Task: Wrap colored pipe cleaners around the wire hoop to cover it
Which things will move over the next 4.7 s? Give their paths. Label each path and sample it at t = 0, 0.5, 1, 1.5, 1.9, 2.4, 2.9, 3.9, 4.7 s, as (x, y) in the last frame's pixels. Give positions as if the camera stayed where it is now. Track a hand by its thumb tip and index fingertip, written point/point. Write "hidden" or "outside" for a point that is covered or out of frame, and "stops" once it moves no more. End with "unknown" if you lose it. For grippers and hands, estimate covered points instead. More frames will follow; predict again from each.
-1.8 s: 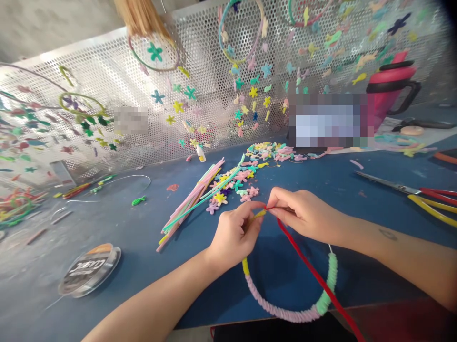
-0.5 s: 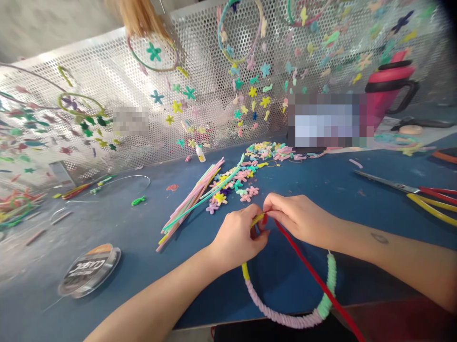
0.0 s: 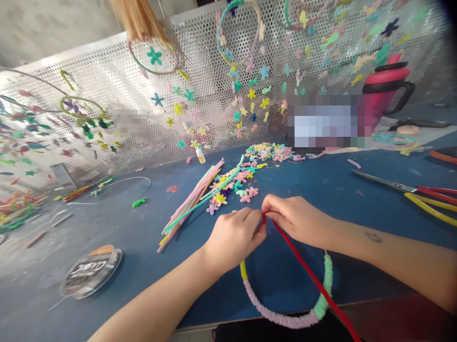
wire hoop wrapped in pastel pipe cleaners: (286, 268) (288, 270) (285, 269) (289, 261) (288, 259) (292, 269) stops
left hand: (259, 223)/(259, 222) (264, 215)/(264, 219) (262, 217)/(261, 219) (264, 216)/(266, 216) (273, 222)/(271, 224) (265, 223)/(265, 221) (262, 225)/(265, 222) (266, 217)/(260, 218) (266, 224)/(266, 216)

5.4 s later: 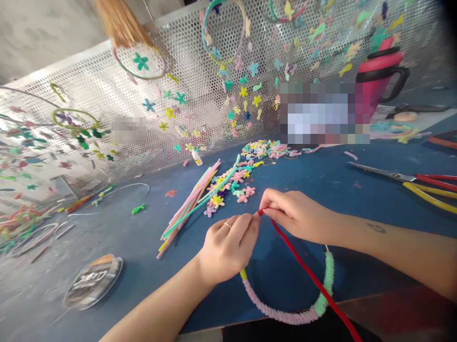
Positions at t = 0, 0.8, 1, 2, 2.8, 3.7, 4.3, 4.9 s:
wire hoop wrapped in pastel pipe cleaners: (286, 266) (287, 266) (287, 266) (288, 272) (288, 273) (279, 256) (278, 268) (273, 265)
red pipe cleaner: (310, 273) (310, 272) (309, 272) (308, 273) (308, 274) (301, 264) (302, 274) (305, 271)
left hand: (253, 226)/(257, 226) (252, 226)/(258, 224) (252, 224)/(257, 224) (262, 222)/(261, 222) (262, 221)/(259, 220) (257, 213)/(263, 223) (251, 216)/(251, 229) (251, 217)/(251, 224)
right hand: (267, 210)/(266, 214) (268, 211)/(267, 212) (268, 211)/(267, 212) (270, 214)/(268, 216) (268, 215)/(266, 217) (266, 207)/(263, 210) (257, 202)/(255, 222) (259, 225)/(265, 210)

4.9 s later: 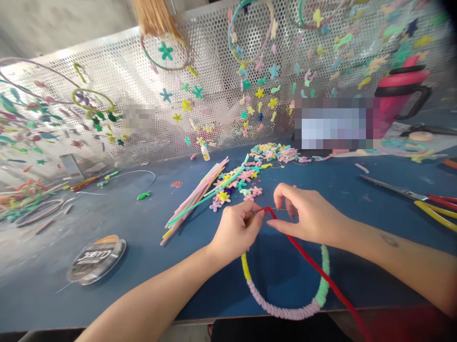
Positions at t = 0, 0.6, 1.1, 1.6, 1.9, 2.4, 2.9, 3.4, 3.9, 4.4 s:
wire hoop wrapped in pastel pipe cleaners: (286, 262) (288, 271) (289, 274) (287, 271) (289, 277) (289, 278) (291, 282) (290, 278) (286, 278) (282, 282)
red pipe cleaner: (319, 271) (351, 258) (361, 263) (352, 273) (356, 276) (349, 279) (337, 273) (327, 259) (326, 291) (319, 298)
left hand: (266, 213)/(264, 221) (266, 219)/(268, 225) (269, 222)/(268, 230) (267, 220)/(267, 226) (269, 222)/(266, 230) (274, 222)/(266, 230) (275, 224)/(270, 235) (272, 223)/(270, 233) (272, 221)/(267, 231) (281, 226)/(267, 234)
right hand: (273, 222)/(280, 209) (278, 213)/(276, 221) (280, 217)/(286, 227) (284, 227)/(285, 233) (285, 229)/(285, 236) (279, 210)/(283, 218) (278, 214)/(282, 222) (287, 211)/(288, 218) (297, 240)/(294, 254) (289, 248)/(282, 253)

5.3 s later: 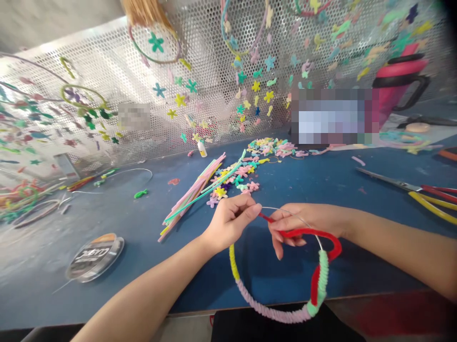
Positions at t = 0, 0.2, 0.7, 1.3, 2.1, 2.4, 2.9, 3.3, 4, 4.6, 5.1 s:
wire hoop wrapped in pastel pipe cleaners: (278, 264) (279, 266) (288, 286) (280, 261) (279, 264) (280, 262) (281, 266) (285, 275) (281, 269) (281, 274) (283, 273)
red pipe cleaner: (328, 237) (315, 238) (316, 231) (315, 275) (314, 279) (324, 236) (313, 240) (319, 236) (319, 285) (317, 291) (328, 246)
left hand: (261, 208)/(253, 220) (258, 207)/(255, 222) (273, 226)/(266, 235) (260, 206)/(255, 219) (269, 212)/(256, 221) (267, 211)/(254, 221) (265, 212)/(257, 224) (270, 219)/(261, 230) (267, 214)/(259, 225) (273, 219)/(260, 228) (271, 217)/(257, 227)
right hand: (272, 228)/(284, 243) (270, 198)/(275, 212) (272, 191)/(276, 203) (289, 233)/(295, 247) (283, 236)/(288, 242) (275, 215)/(274, 226) (271, 201)/(277, 213) (279, 190)/(282, 202) (297, 241)/(298, 255) (288, 249)/(288, 253) (280, 228)/(287, 256)

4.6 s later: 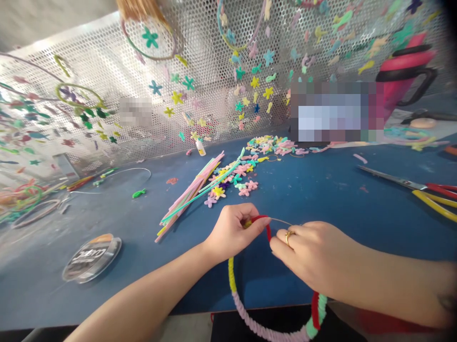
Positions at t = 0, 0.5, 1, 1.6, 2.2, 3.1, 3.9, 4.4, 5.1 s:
wire hoop wrapped in pastel pipe cleaners: (277, 279) (279, 279) (282, 280) (281, 275) (278, 279) (277, 272) (277, 274) (275, 265) (274, 277)
red pipe cleaner: (315, 298) (327, 250) (321, 248) (279, 215) (275, 233) (311, 279) (284, 195) (269, 225) (267, 232)
left hand: (269, 221)/(256, 230) (268, 219)/(253, 229) (265, 218)/(253, 230) (264, 215)/(253, 228) (270, 223)/(253, 230) (264, 215)/(247, 226) (263, 216)/(251, 229) (261, 210)/(247, 223) (267, 208)/(258, 225)
right hand: (285, 253)/(285, 257) (276, 231)/(284, 260) (271, 200)/(277, 213) (296, 216)/(311, 231) (299, 257)/(287, 259) (281, 257)/(296, 266) (292, 185)/(297, 198) (300, 254)/(291, 262) (293, 264)/(281, 266)

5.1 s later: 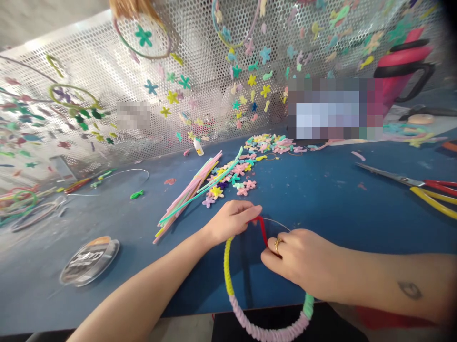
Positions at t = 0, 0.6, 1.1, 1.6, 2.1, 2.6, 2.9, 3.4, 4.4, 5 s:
wire hoop wrapped in pastel pipe cleaners: (270, 278) (270, 276) (273, 282) (275, 280) (273, 281) (275, 281) (276, 284) (274, 287) (273, 276) (275, 279)
red pipe cleaner: (264, 232) (317, 249) (300, 228) (274, 212) (270, 236) (287, 265) (298, 276) (275, 199) (270, 234) (289, 280)
left hand: (263, 208)/(255, 226) (262, 219)/(254, 226) (260, 223)/(258, 230) (260, 221)/(259, 230) (266, 224)/(259, 232) (268, 226)/(258, 230) (265, 223)/(258, 228) stops
right hand: (290, 264)/(278, 266) (274, 205)/(274, 216) (271, 201)/(275, 211) (284, 207)/(293, 218) (291, 253)/(285, 259) unknown

